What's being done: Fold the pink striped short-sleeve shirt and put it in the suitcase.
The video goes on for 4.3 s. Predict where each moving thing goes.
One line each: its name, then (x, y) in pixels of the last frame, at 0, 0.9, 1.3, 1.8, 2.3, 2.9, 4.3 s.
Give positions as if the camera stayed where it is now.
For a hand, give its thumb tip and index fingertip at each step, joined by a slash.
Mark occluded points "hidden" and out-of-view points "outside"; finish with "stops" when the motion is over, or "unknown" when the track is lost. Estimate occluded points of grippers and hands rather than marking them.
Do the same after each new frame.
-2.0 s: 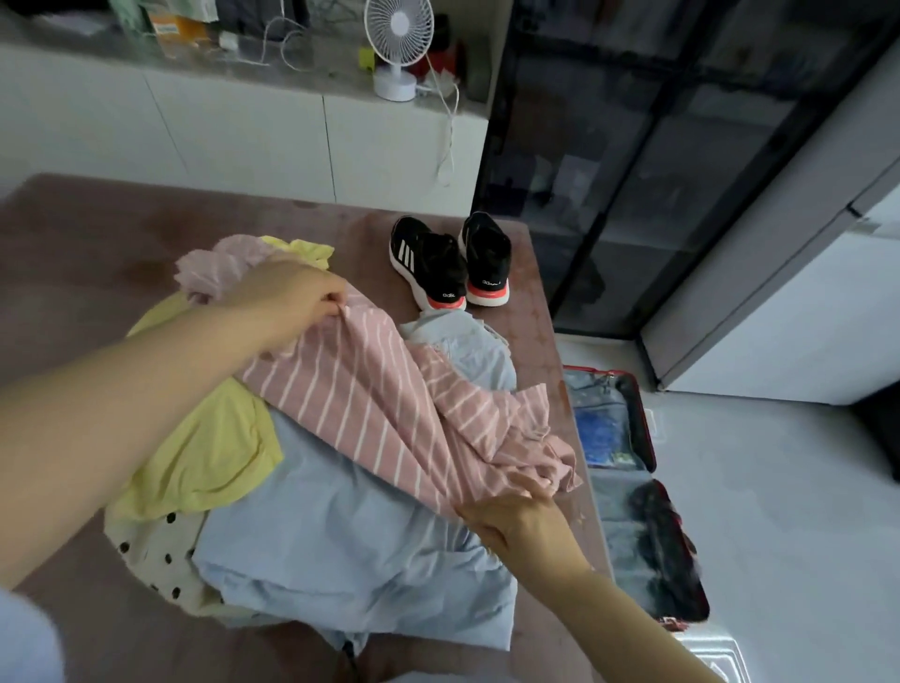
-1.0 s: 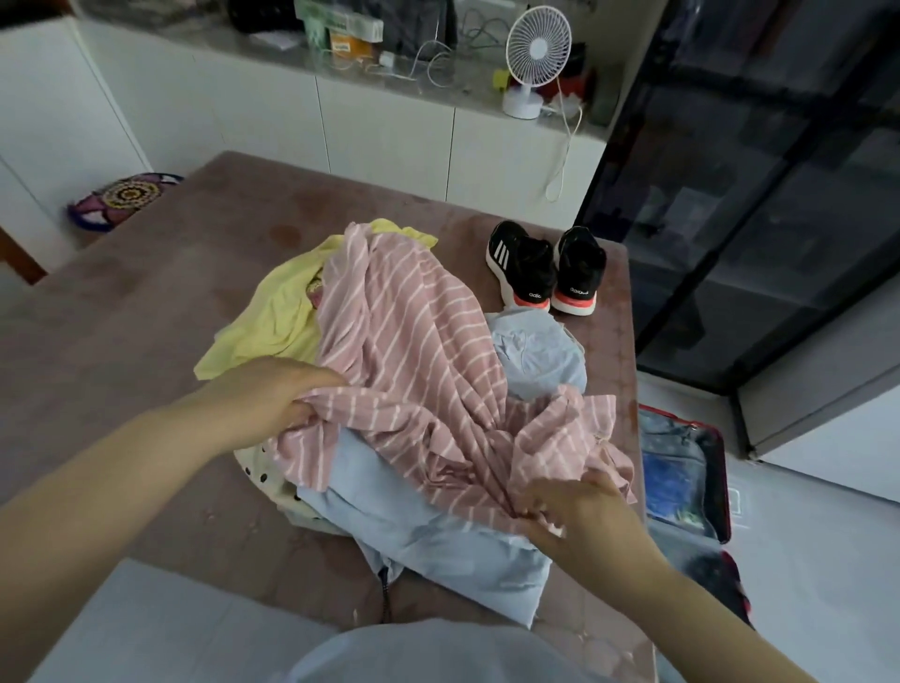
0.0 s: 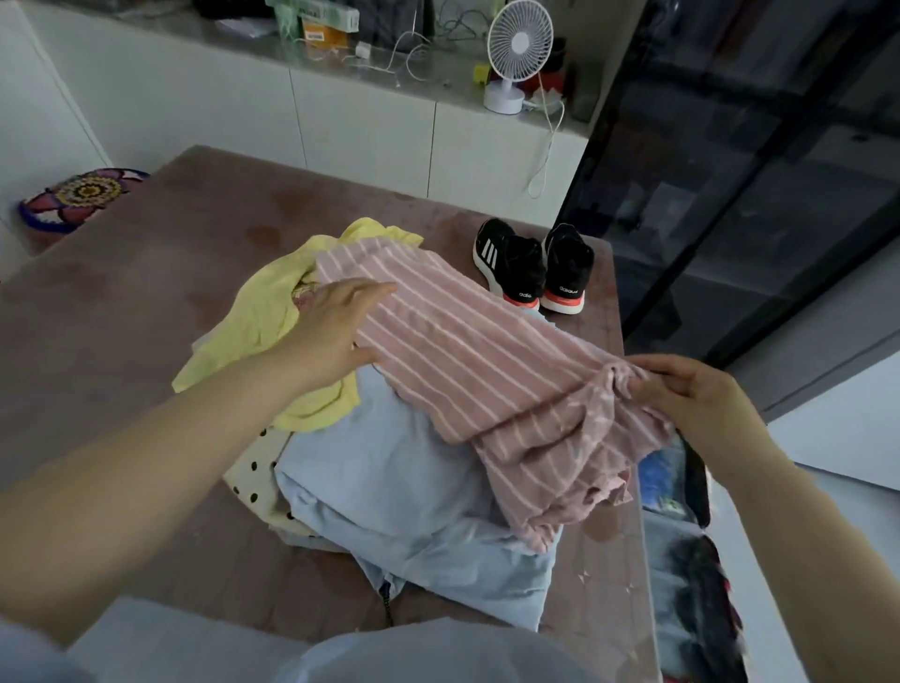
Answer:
pink striped short-sleeve shirt: (485, 373) (523, 370) (541, 382) (567, 358) (567, 348) (591, 363) (512, 425)
left hand: (385, 350)/(392, 280) (438, 243)/(437, 250) (499, 226)/(486, 197) (482, 386)/(499, 309) (523, 382)/(542, 339) (549, 308)/(542, 310) (362, 562)/(375, 513)
right hand: (618, 387)/(617, 368) (636, 376)/(635, 377) (564, 374)/(563, 346) (636, 355)/(639, 350) (585, 453)/(594, 407) (596, 444)/(598, 432) (609, 571)/(600, 575)

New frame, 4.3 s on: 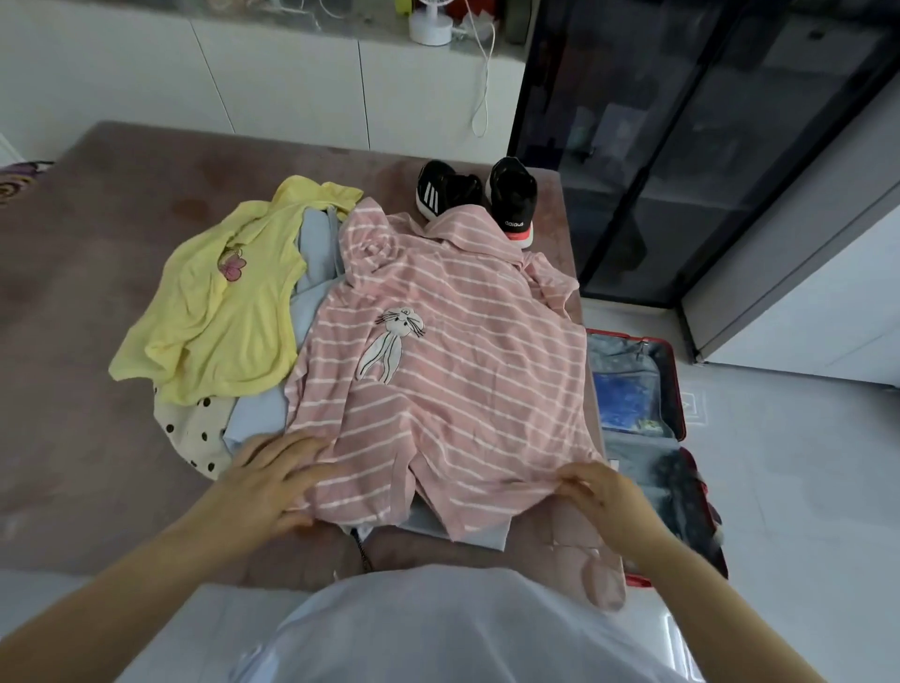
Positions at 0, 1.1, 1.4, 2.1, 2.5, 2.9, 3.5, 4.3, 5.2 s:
pink striped short-sleeve shirt: (447, 369) (444, 365) (453, 304) (462, 294) (445, 337) (435, 401) (434, 430) (439, 367) (427, 393)
left hand: (315, 526)/(325, 479) (275, 318)/(270, 314) (343, 162)/(327, 146) (346, 286)/(350, 287) (275, 355)/(267, 359) (290, 504)/(300, 490) (376, 266)/(335, 237) (298, 186)/(290, 141) (390, 248)/(407, 217)
right hand: (557, 487)/(548, 492) (604, 455)/(615, 465) (594, 292)/(609, 270) (541, 362)/(537, 363) (571, 420)/(558, 425) (524, 525)/(510, 523) (560, 353)/(580, 336) (636, 295)/(613, 283) (507, 289)/(495, 277)

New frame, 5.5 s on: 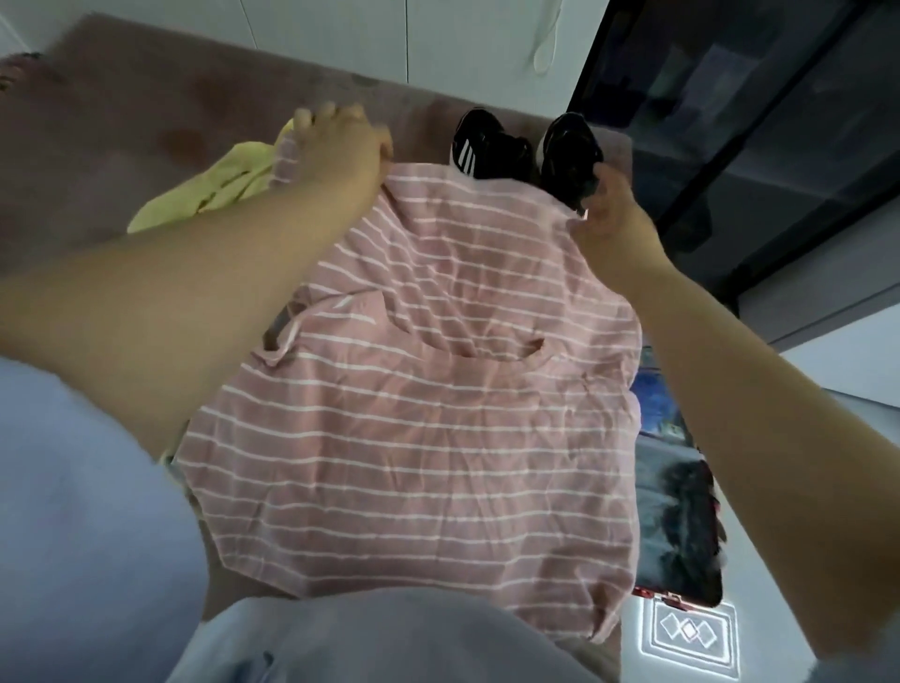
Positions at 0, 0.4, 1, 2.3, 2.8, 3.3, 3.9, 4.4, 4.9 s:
pink striped short-sleeve shirt: (436, 394) (447, 401) (442, 436) (461, 367) (454, 414) (462, 425) (417, 413) (432, 391) (437, 376)
left hand: (386, 156)/(388, 141) (351, 352)/(351, 295) (253, 296)/(268, 289) (253, 437)/(268, 422) (184, 465)/(237, 436) (228, 523)/(263, 500) (637, 515)/(635, 436) (628, 491)/(649, 452) (329, 449)/(339, 446)
right hand: (570, 217)/(586, 175) (575, 403)/(586, 382) (692, 381)/(698, 391) (682, 504)/(677, 501) (713, 609)/(700, 582) (679, 659)/(658, 612) (599, 485)/(609, 464) (629, 442)/(623, 422) (528, 162)/(503, 165)

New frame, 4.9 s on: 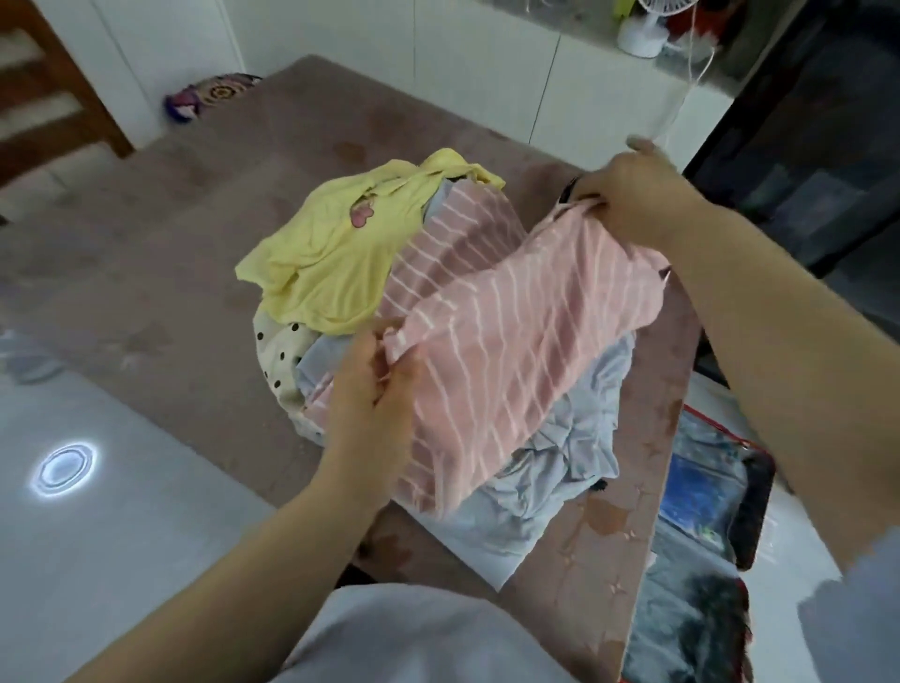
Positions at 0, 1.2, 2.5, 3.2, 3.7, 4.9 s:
pink striped short-sleeve shirt: (492, 331) (431, 333) (455, 350) (484, 369) (489, 362) (501, 424)
left hand: (410, 344)/(421, 337) (313, 434)/(335, 393) (447, 210)/(471, 183) (422, 310)/(429, 278) (397, 394)/(422, 356) (472, 382)/(424, 345)
right hand: (597, 192)/(576, 195) (409, 529)/(403, 477) (598, 326)/(581, 331) (562, 403)/(595, 384) (524, 450)/(512, 423) (565, 456)/(571, 485)

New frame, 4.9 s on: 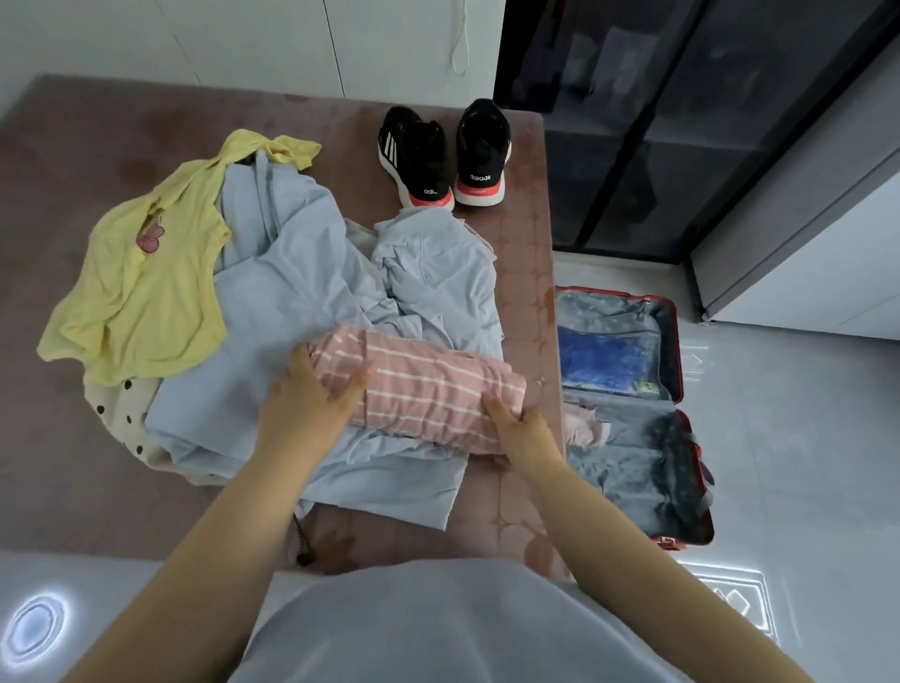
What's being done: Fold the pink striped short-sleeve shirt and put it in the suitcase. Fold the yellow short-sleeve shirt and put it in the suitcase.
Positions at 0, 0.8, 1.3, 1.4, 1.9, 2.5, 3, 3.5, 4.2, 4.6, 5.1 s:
pink striped short-sleeve shirt: (418, 390) (593, 488) (756, 503) (778, 484) (630, 420) (574, 426) (589, 432) stops
yellow printed short-sleeve shirt: (143, 270) (143, 270) (143, 270) (143, 270) (143, 270) (143, 270) (143, 270) (143, 270) (143, 270) (146, 277) (183, 257)
left hand: (367, 364)/(311, 347) (551, 459)/(500, 425) (696, 476)/(667, 467) (716, 464)/(686, 455) (597, 408)/(585, 406) (565, 437)/(559, 422) (666, 411)/(642, 389) (695, 445)/(607, 389) (329, 413)/(272, 365) (182, 347)/(179, 358) (333, 326)/(334, 339)
right hand: (487, 393)/(505, 414) (653, 518)/(644, 504) (818, 515)/(793, 509) (833, 491)/(815, 488) (662, 421)/(656, 421) (593, 455)/(588, 429) (684, 425)/(679, 393) (667, 413)/(649, 365) (408, 388)/(396, 338) (275, 339)/(270, 310) (303, 268)/(291, 253)

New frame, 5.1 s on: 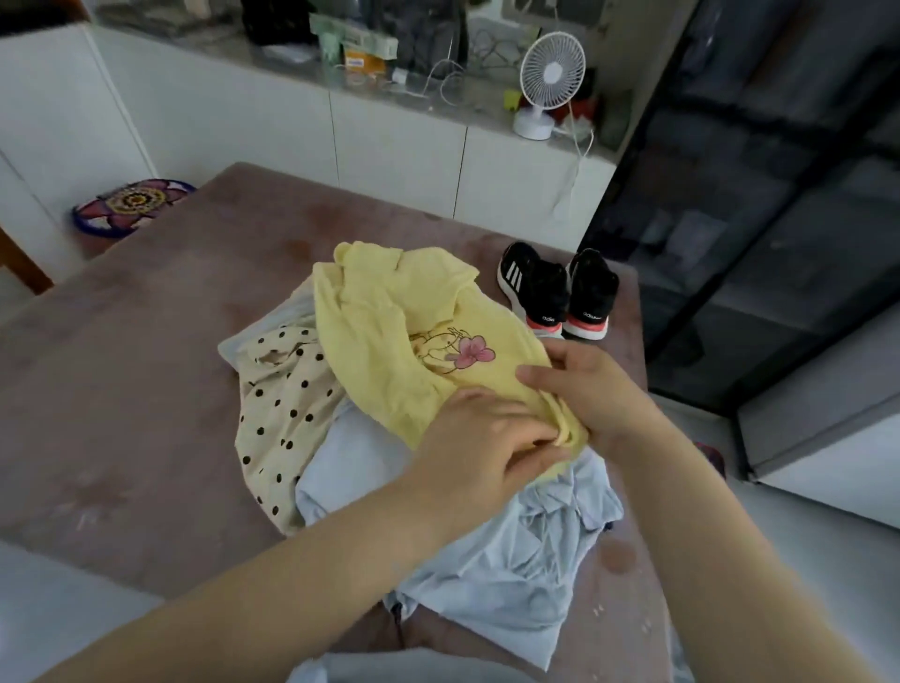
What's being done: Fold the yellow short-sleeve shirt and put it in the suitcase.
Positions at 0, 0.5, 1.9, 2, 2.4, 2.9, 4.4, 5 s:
yellow printed short-sleeve shirt: (429, 345) (512, 405) (463, 454) (462, 457) (462, 401) (461, 398) (463, 382) (485, 388)
left hand: (572, 443)/(550, 449) (467, 472)/(502, 422) (407, 317)/(418, 250) (403, 313)/(403, 268) (395, 216)/(380, 182) (447, 588)/(463, 526) (491, 499)/(483, 492) (395, 368)/(407, 371)
right hand: (515, 376)/(503, 359) (665, 476)/(654, 453) (584, 376)/(586, 384) (602, 367)/(595, 373) (577, 295)/(573, 268) (637, 545)/(596, 501) (672, 458)/(659, 455) (677, 465)/(691, 452)

